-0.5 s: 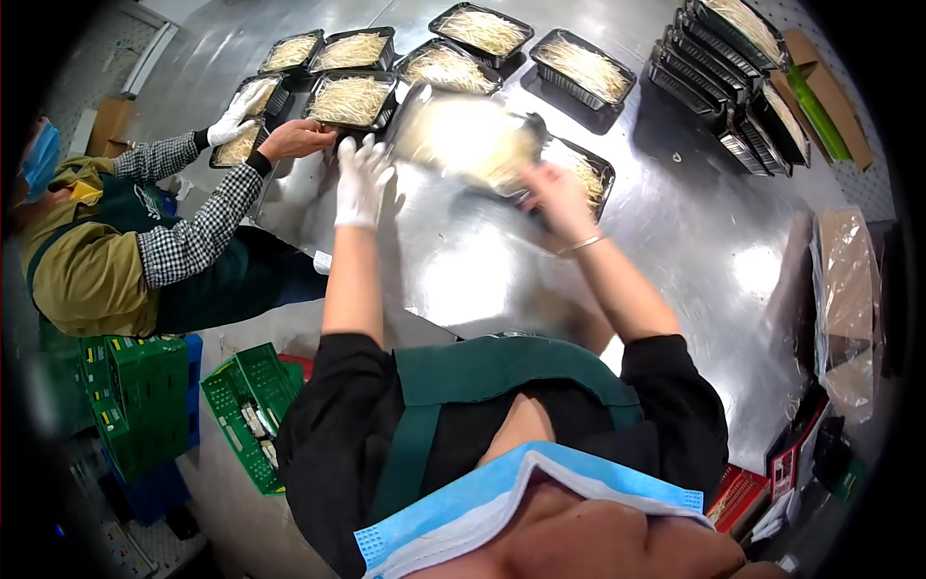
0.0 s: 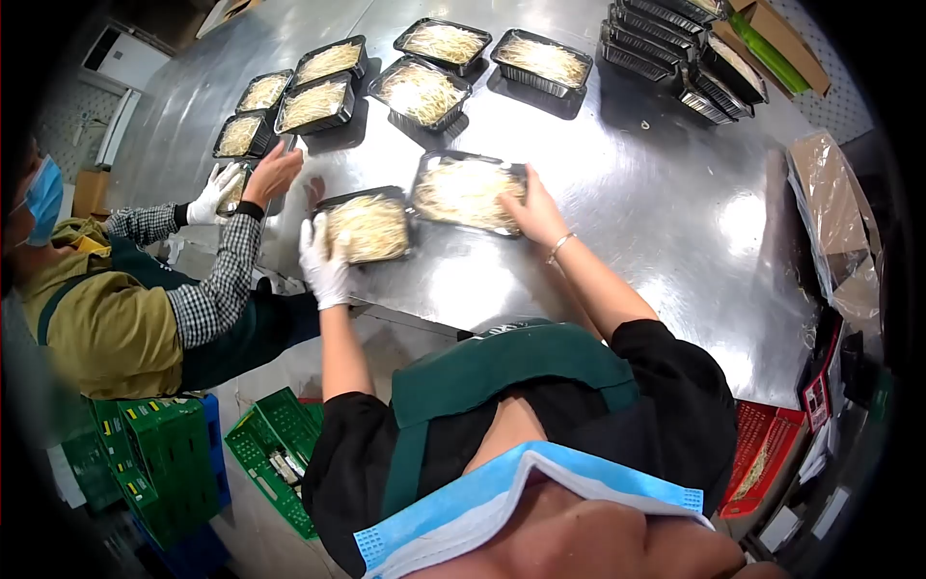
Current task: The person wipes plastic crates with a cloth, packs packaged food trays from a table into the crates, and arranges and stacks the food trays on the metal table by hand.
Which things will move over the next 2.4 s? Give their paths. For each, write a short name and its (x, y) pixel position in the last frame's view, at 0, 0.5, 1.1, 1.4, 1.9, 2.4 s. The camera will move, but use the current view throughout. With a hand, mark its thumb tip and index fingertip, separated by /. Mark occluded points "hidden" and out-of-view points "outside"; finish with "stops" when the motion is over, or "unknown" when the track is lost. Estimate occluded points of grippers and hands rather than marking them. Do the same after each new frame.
black tray of bean sprouts: (365, 226) (336, 226) stops
black tray of bean sprouts: (467, 193) (461, 189) (541, 108) stops
black tray of bean sprouts: (543, 61) (535, 72) (513, 97) stops
black tray of bean sprouts: hidden hidden hidden (717, 23) (714, 95) (617, 144)
black tray of bean sprouts: hidden hidden hidden (662, 19) (647, 162) (604, 219)
left hand: (346, 235)/(323, 217) (456, 231)/(455, 181) (625, 26)/(611, 18) outside (583, 160)/(584, 156) (558, 224)/(545, 187)
right hand: (505, 195)/(530, 164) (563, 101)/(567, 97) outside (725, 24)/(711, 19) (732, 123)/(719, 116) (666, 28)/(665, 16)

